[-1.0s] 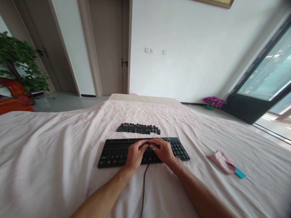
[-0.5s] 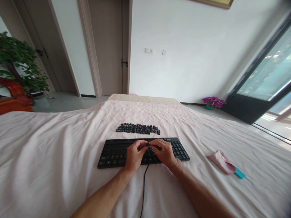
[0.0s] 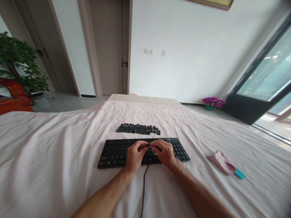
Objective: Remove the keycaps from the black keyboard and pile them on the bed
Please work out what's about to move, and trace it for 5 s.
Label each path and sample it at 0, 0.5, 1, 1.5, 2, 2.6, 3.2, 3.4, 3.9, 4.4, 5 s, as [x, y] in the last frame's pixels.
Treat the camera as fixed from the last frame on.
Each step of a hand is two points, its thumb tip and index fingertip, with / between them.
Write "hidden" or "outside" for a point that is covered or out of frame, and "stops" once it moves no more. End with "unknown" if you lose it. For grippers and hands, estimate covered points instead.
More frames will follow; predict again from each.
small metal prying tool: [153, 151] [154, 153] [159, 133] hidden hidden [158, 131] [155, 132] [155, 133] [154, 134] [155, 133] hidden
black keycap: [148, 145] [148, 145] [156, 135] [154, 132] [154, 132] hidden hidden hidden hidden hidden hidden
right hand: [153, 146]/[150, 146] [152, 147]/[150, 146] [158, 134]/[158, 135] [155, 132]/[155, 133] [154, 132]/[154, 133] [157, 129]/[157, 132] [155, 133]/[154, 134] [155, 133]/[153, 134] stops

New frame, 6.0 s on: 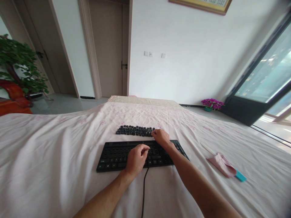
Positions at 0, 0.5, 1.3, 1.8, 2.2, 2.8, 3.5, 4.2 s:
small metal prying tool: hidden hidden [155, 146] [154, 147] [153, 150] [155, 149] [158, 147] [166, 153]
black keycap: hidden hidden hidden hidden hidden hidden [153, 150] [151, 144]
left hand: [146, 151]/[150, 150] [146, 151]/[150, 149] [146, 150]/[149, 147] [146, 151]/[150, 149] [147, 153]/[150, 150] [155, 153]/[154, 154] [153, 150]/[155, 149] [149, 148]/[148, 142]
right hand: [153, 134]/[153, 135] [153, 132]/[154, 135] [156, 139]/[155, 143] [153, 146]/[154, 149] [153, 147]/[153, 152] [154, 149]/[156, 156] [159, 147]/[156, 153] [157, 145]/[153, 142]

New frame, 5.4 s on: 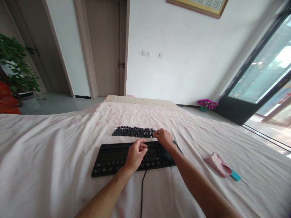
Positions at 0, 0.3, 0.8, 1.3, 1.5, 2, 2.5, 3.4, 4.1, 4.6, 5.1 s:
black keyboard: [139, 157] [139, 157] [139, 157] [139, 157] [139, 157] [139, 155] [140, 156] [143, 156] [141, 155] [142, 155] [144, 154]
small metal prying tool: [155, 134] hidden hidden hidden hidden [182, 152] [181, 152] [183, 154] [183, 155] [182, 154] [184, 155]
left hand: [146, 149]/[146, 142] [146, 149]/[146, 143] [145, 148]/[146, 143] [130, 127]/[132, 125] [114, 135]/[114, 132] [98, 154]/[100, 145] [97, 154]/[100, 146] [99, 152]/[102, 144] [98, 152]/[102, 145] [100, 148]/[102, 143] [100, 147]/[103, 142]
right hand: [155, 135]/[155, 136] [155, 136]/[156, 137] [156, 134]/[157, 136] [179, 141]/[178, 143] [185, 148]/[185, 153] [183, 152]/[183, 155] [181, 153]/[183, 158] [183, 156]/[183, 154] [183, 155]/[184, 156] [182, 153]/[183, 157] [183, 153]/[185, 159]

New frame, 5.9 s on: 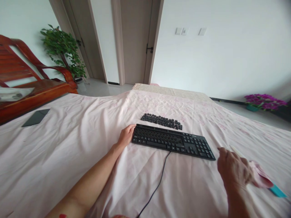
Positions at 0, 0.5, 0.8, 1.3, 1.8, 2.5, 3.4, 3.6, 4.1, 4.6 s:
small metal prying tool: [181, 143] [157, 136] [146, 133] [139, 131] [147, 132] [153, 131] [171, 131] [175, 134] [173, 134] [172, 136]
wide black keycap: hidden hidden hidden hidden hidden [134, 132] [136, 130] [136, 130] [140, 124] [143, 120]
left hand: [133, 128]/[137, 126] [133, 129]/[136, 127] [133, 129]/[136, 127] [133, 132]/[137, 131] [139, 136]/[139, 137] [136, 134]/[138, 129] [137, 130]/[138, 130] [137, 130]/[138, 130] [137, 124]/[137, 124] [140, 119]/[141, 119]
right hand: [224, 149]/[220, 149] [161, 133]/[159, 129] [146, 130]/[145, 128] [138, 131]/[137, 132] [139, 133]/[138, 134] [145, 131]/[143, 133] [162, 129]/[160, 132] [166, 132]/[163, 134] [164, 133]/[162, 134] [164, 134]/[162, 134]

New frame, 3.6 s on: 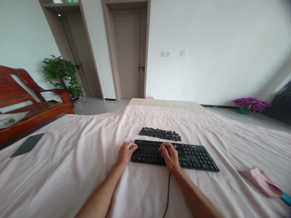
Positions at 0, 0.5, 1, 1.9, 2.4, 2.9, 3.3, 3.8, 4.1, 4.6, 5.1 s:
small metal prying tool: [173, 147] [171, 147] [170, 149] [171, 149] [164, 146] [149, 144] [143, 147] [154, 145] [162, 143] [168, 144] [166, 144]
wide black keycap: [135, 147] [140, 139] [142, 134] stops
wide black keycap: hidden hidden hidden hidden hidden hidden hidden [138, 153] [135, 150] [142, 134] [144, 134]
left hand: [136, 146]/[136, 146] [135, 140]/[136, 140] [138, 134]/[138, 134] [137, 135]/[138, 134] [138, 144]/[139, 144] [139, 150]/[140, 151] [141, 155]/[140, 156] [143, 155]/[143, 154] [140, 151]/[140, 150] [143, 134]/[144, 134] [145, 134]/[146, 134]
right hand: [164, 146]/[162, 148] [162, 147]/[161, 149] [162, 148]/[160, 148] [162, 148]/[160, 148] [157, 145]/[153, 145] [144, 147]/[140, 149] [142, 149]/[139, 153] [147, 148]/[144, 152] [153, 144]/[149, 146] [161, 145]/[158, 146] [161, 146]/[157, 147]

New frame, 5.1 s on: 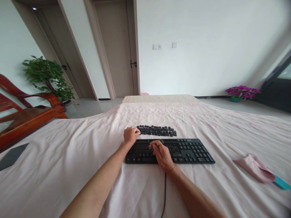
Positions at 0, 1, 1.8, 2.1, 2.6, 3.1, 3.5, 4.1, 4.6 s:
small metal prying tool: [160, 142] [157, 144] [144, 142] [139, 146] [145, 145] [148, 148] [143, 152] [154, 148] [142, 157]
left hand: [139, 133]/[140, 133] [137, 132]/[139, 132] [138, 151]/[139, 151] [138, 154]/[138, 156] [140, 154]/[139, 157] [141, 154]/[141, 156] [139, 153]/[142, 150] [138, 150]/[140, 146] [137, 151]/[139, 145]
right hand: [154, 145]/[151, 146] [156, 146]/[151, 148] [141, 147]/[138, 151] [137, 149]/[137, 155] [141, 150]/[139, 155] [143, 150]/[138, 154] [143, 154]/[138, 155] [156, 145]/[152, 146] [153, 152]/[146, 151]

